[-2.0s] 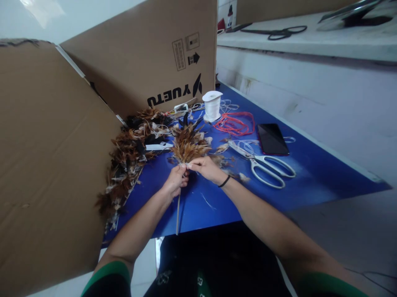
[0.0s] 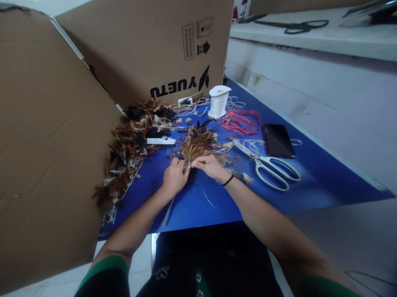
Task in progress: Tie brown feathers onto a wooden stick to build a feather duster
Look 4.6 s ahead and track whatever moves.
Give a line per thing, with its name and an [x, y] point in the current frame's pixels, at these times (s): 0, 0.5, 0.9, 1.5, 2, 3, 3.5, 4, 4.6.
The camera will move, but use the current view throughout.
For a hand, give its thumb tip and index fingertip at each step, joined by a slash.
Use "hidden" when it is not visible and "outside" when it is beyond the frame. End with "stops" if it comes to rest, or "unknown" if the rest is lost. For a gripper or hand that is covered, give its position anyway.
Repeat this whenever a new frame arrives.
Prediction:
brown feather duster on wooden stick: [197, 147] [196, 146] [194, 145] [193, 145] [192, 145] [190, 141] stops
left hand: [189, 166]/[186, 165] [188, 166]/[190, 166] [187, 166]/[191, 164] [187, 165]/[188, 165] [189, 172]/[193, 170] [190, 160]/[189, 160] stops
right hand: [194, 164]/[192, 168] [193, 165]/[192, 168] [192, 165]/[192, 170] [195, 162]/[191, 166] [194, 164]/[189, 166] [194, 161]/[194, 165] [193, 162]/[190, 165] [196, 156]/[191, 159] [196, 157]/[194, 160]

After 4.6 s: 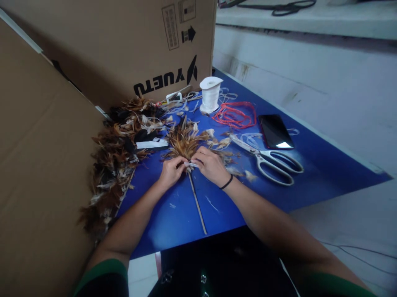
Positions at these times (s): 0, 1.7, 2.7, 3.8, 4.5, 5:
brown feather duster on wooden stick: [184, 143] [165, 142] [224, 196] [203, 209] stops
left hand: [187, 164]/[188, 164] [177, 157]/[172, 157] [187, 156]/[181, 157] [183, 174]/[185, 175] [183, 171]/[182, 170] [186, 173]/[187, 172]
right hand: [194, 159]/[192, 162] [185, 154]/[187, 155] unknown

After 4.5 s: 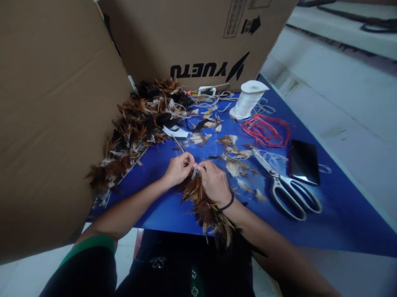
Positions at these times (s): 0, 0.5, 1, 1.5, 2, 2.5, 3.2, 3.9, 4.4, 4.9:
left hand: [194, 165]/[194, 165] [197, 168]/[198, 168] [196, 167]/[195, 168] [197, 169]/[193, 168] [193, 168]/[194, 171] [195, 172]/[197, 174] stops

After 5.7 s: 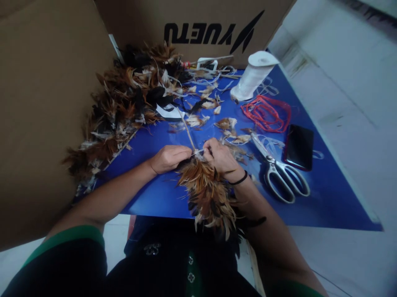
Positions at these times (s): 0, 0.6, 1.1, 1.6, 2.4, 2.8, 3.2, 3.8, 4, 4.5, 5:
brown feather duster on wooden stick: [207, 191] [208, 191] [208, 190] [209, 190] [226, 124] [184, 48] [169, 73] [174, 90] [173, 93] [130, 73] [60, 40]
left hand: [185, 157]/[192, 159] [192, 152]/[188, 152] [188, 151]/[191, 148] [192, 154]/[201, 153] [167, 114]/[172, 114] [182, 118]/[187, 121] [185, 126]/[185, 125] [174, 125]/[187, 125] [174, 126]/[187, 126] [152, 117]/[160, 119] [106, 106]/[123, 114]
right hand: [206, 151]/[205, 150] [205, 149]/[203, 150] [203, 150]/[201, 150] [211, 141]/[206, 140] unknown

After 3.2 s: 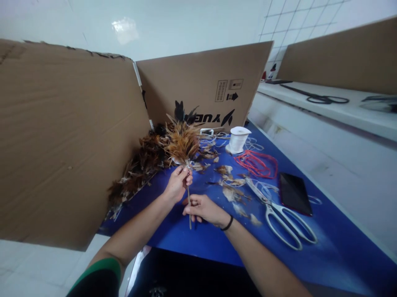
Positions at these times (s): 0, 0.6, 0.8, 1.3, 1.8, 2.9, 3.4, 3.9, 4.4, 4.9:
brown feather duster on wooden stick: [182, 142] [185, 149] [184, 150] [164, 142] [143, 134] [135, 132] [137, 134] [145, 134] [149, 135] [153, 136]
left hand: [190, 168]/[191, 167] [184, 168]/[192, 168] [184, 168]/[192, 169] [172, 162]/[176, 164] [152, 156]/[157, 160] [146, 155]/[151, 161] [149, 156]/[153, 162] [154, 157]/[158, 163] [157, 158]/[161, 163] [158, 158]/[163, 162]
right hand: [184, 209]/[184, 206] [185, 212]/[184, 210] [185, 213]/[185, 211] [187, 201]/[186, 205] [186, 186]/[184, 186] [188, 157]/[190, 155] unknown

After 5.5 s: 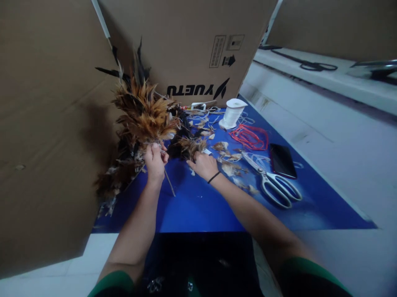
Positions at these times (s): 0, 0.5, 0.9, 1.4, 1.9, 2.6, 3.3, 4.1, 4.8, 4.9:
brown feather duster on wooden stick: [145, 113] [165, 125] [167, 128] [170, 127] [172, 128] [177, 123] [170, 127] [187, 127] stops
small brown feather tuft: hidden [207, 124] [194, 114] [173, 136] [174, 136] [177, 136] hidden hidden hidden hidden
small brown feather tuft: hidden hidden [190, 215] [190, 215] [190, 215] [190, 215] [186, 211] [188, 147] [188, 143] hidden
left hand: [157, 141]/[162, 146] [170, 145]/[175, 148] [171, 148]/[175, 151] [177, 149]/[173, 152] [172, 148]/[171, 150] [178, 148]/[175, 149] [172, 146]/[169, 149] [184, 152]/[181, 154] stops
right hand: [189, 161]/[194, 160] [206, 136]/[210, 131] [197, 131]/[194, 135] [178, 146]/[185, 148] [175, 147]/[182, 148] [175, 148]/[180, 150] [184, 215]/[184, 208] [192, 150]/[186, 152] [190, 148]/[185, 146] [193, 143]/[188, 140]

